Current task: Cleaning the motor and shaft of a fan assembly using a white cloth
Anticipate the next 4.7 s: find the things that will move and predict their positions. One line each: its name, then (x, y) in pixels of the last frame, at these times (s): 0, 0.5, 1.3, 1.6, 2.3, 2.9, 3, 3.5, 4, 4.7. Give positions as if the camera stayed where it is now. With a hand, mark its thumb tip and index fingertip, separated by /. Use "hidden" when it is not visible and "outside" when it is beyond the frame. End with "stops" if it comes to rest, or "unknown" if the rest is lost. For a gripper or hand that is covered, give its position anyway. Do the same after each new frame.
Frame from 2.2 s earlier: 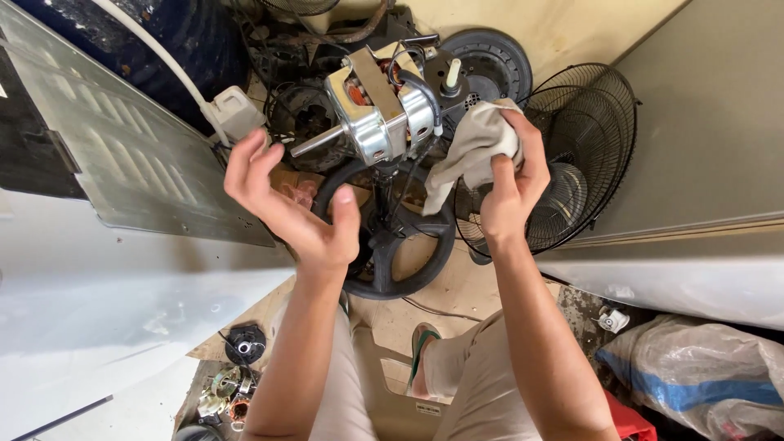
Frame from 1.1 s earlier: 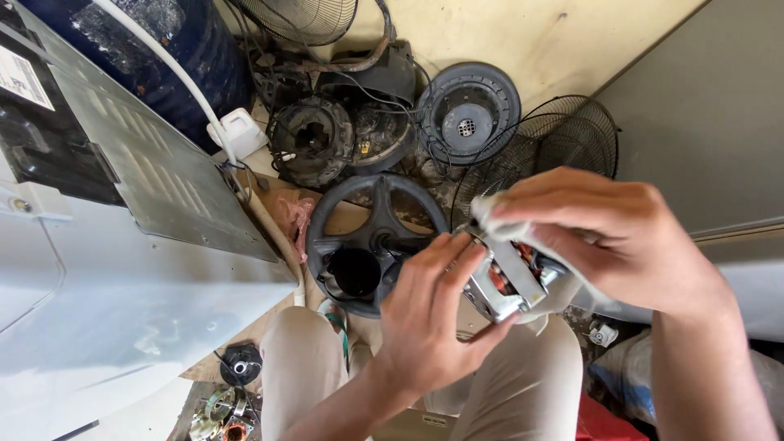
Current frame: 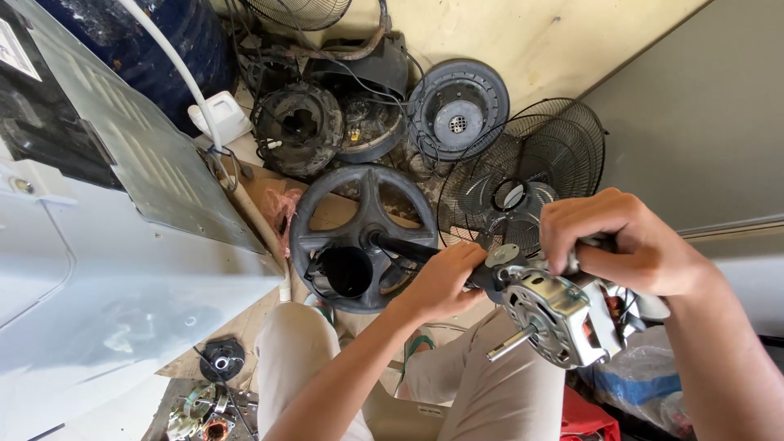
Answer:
pedestal fan with exposed silver motor: (561, 316) (581, 307) (580, 281) (534, 217) (583, 153) (601, 142) (601, 141) (589, 118) (558, 97) (545, 89)
white cloth: (594, 254) (577, 203) hidden hidden (504, 214) (513, 191) (513, 187) (508, 172) (508, 172) (505, 155)
left hand: (485, 290)/(485, 267) (494, 281)/(493, 263) (495, 272)/(499, 246) (473, 232)/(471, 213) (491, 200)/(493, 178) (500, 193)/(503, 172) (497, 189)/(504, 169) (494, 184)/(495, 152) (483, 173)/(475, 145) (485, 162)/(474, 138)
right hand: (589, 262)/(569, 280) (555, 167)/(524, 176) (580, 252)/(542, 237) (575, 231)/(578, 208) (511, 218)/(517, 196) (520, 188)/(530, 166) (518, 181)/(526, 159) (522, 166)/(523, 148) (526, 172)/(534, 147) (505, 169)/(510, 136)

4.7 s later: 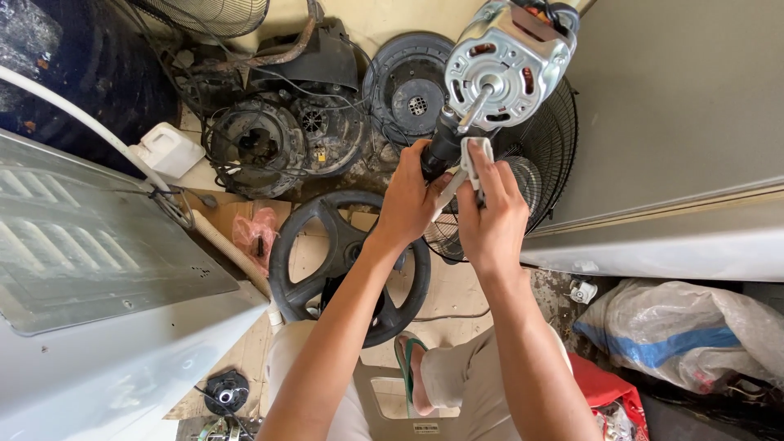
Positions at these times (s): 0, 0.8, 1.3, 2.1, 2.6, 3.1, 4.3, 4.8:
pedestal fan with exposed silver motor: (505, 71) (509, 79) (499, 75) (444, 70) (432, 82) (479, 98) (505, 88) (502, 77)
white cloth: (468, 165) (438, 162) (468, 171) (463, 155) hidden hidden (509, 162) (474, 169)
left hand: (451, 170)/(435, 141) (444, 176)/(442, 143) (445, 176)/(431, 142) (419, 168)/(414, 136) (423, 184)/(414, 151) (436, 186)/(421, 153) (446, 183)/(428, 156) (437, 176)/(426, 149)
right hand: (471, 181)/(469, 142) (450, 150)/(452, 137) (500, 179)/(494, 156) (497, 130)/(504, 103) (455, 116)/(478, 89) (466, 109)/(520, 81) (490, 163)/(527, 167) (492, 178)/(485, 164)

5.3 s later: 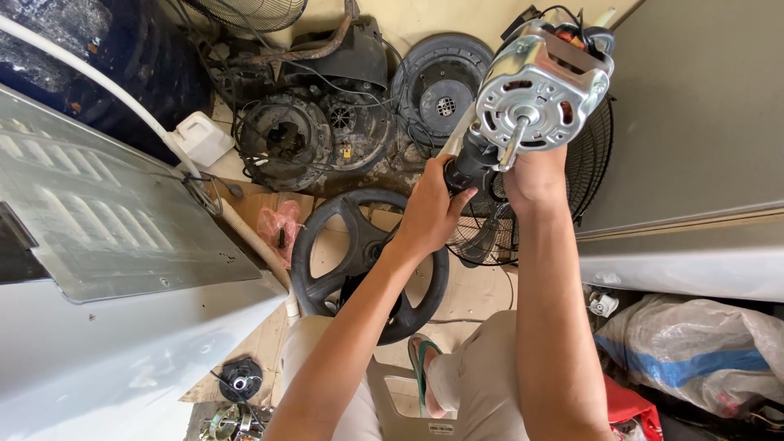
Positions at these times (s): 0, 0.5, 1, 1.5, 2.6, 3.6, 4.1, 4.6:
pedestal fan with exposed silver motor: (539, 96) (542, 100) (535, 96) (508, 70) (496, 59) (459, 54) (457, 36) (442, 45)
white cloth: (459, 135) (444, 146) (448, 150) (466, 154) (414, 158) (406, 197) (404, 209) (401, 191)
left hand: (475, 187)/(456, 159) (476, 189)/(458, 162) (475, 185)/(456, 157) (449, 172)/(440, 138) (423, 195)/(409, 168) (443, 161)/(420, 138) (454, 114)/(447, 107) (450, 97)/(442, 95)
right hand: (534, 107)/(539, 94) (539, 113)/(544, 99) (518, 135)/(520, 118) (459, 154)/(482, 116) (422, 142)/(434, 153) (385, 180)/(399, 185) (394, 203)/(403, 190) (389, 187)/(402, 172)

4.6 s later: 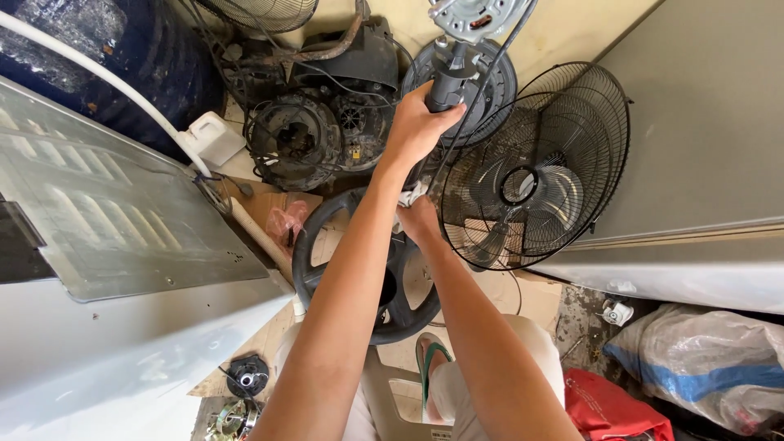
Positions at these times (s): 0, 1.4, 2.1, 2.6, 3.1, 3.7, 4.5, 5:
pedestal fan with exposed silver motor: (459, 49) (438, 82) (439, 84) (446, 76) (441, 77) (433, 81) (447, 82) (420, 34)
white cloth: (410, 196) (423, 148) (426, 141) (432, 139) (437, 132) (424, 149) (433, 127) (420, 143)
left hand: (465, 104)/(457, 100) (397, 183)/(400, 180) (407, 189)/(397, 184) (409, 193)/(400, 189) (409, 191)/(398, 194) (405, 189)/(396, 189) (408, 204)/(397, 200) (428, 123)/(402, 89)
right hand: (398, 191)/(412, 176) (409, 144)/(412, 139) (410, 132)/(415, 135) (415, 127)/(422, 126) (415, 115)/(422, 115) (395, 152)/(420, 134) (413, 111)/(418, 133) (391, 142)/(398, 133)

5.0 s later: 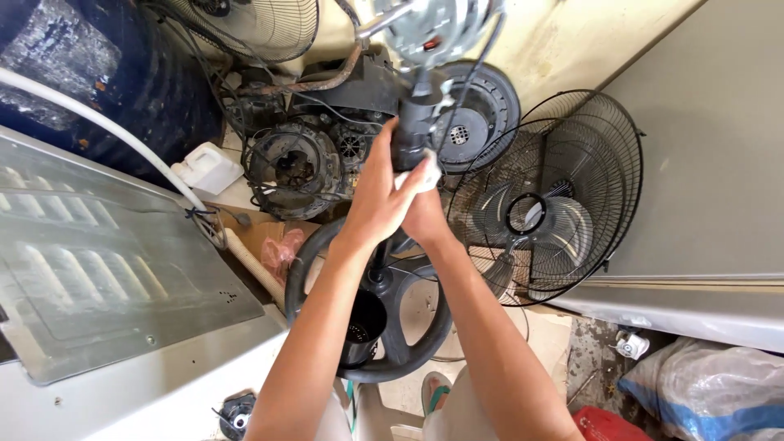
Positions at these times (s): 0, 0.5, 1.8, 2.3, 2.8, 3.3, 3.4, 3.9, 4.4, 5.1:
pedestal fan with exposed silver motor: (423, 80) (407, 75) (388, 221) (398, 232) (341, 221) (344, 217) (346, 229) (346, 229) (362, 232) (364, 232)
white cloth: (424, 175) (437, 212) (581, 237) (530, 236) (510, 224) (497, 238) (498, 245) (470, 323) (568, 255) (417, 266)
left hand: (433, 162)/(405, 124) (416, 118)/(413, 125) (400, 234)/(399, 229) (415, 245)/(395, 227) (379, 236)/(329, 220) (385, 269)/(348, 215) (369, 277)/(328, 241) (435, 290)/(409, 262) (397, 255)/(383, 248) (394, 266)/(404, 245)
right hand: (394, 175)/(401, 165) (455, 217)/(441, 207) (611, 206)/(603, 198) (554, 199)/(546, 210) (516, 201)/(508, 206) (509, 208)/(499, 211) (517, 217)/(506, 221) (506, 270)/(499, 314) (620, 224)/(596, 216) (422, 290)/(419, 276)

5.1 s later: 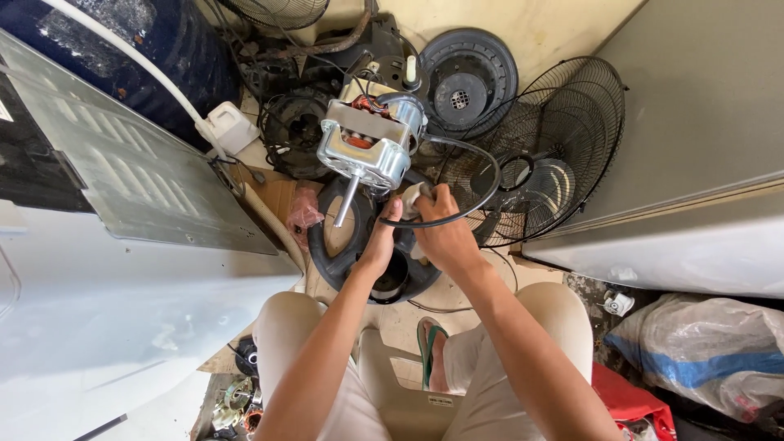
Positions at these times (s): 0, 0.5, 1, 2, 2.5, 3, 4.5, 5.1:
pedestal fan with exposed silver motor: (370, 137) (375, 138) (377, 135) (378, 147) (374, 146) (372, 144) (378, 156) (377, 151)
white cloth: (416, 198) (419, 205) (434, 195) (429, 217) (434, 218) (439, 233) (466, 194) (436, 204)
left hand: (397, 201)/(406, 190) (429, 224)/(418, 190) (431, 249)/(419, 196) (403, 217)/(396, 201) (407, 209)/(396, 198) (431, 206)/(398, 190) (423, 223)/(405, 198) (426, 218)/(409, 192)
right hand: (420, 219)/(418, 208) (420, 228)/(421, 197) (431, 211)/(438, 194) (427, 228)/(423, 216) (434, 233)/(436, 216) (434, 235)/(443, 223) (464, 198)/(467, 181) (437, 222)/(432, 213)

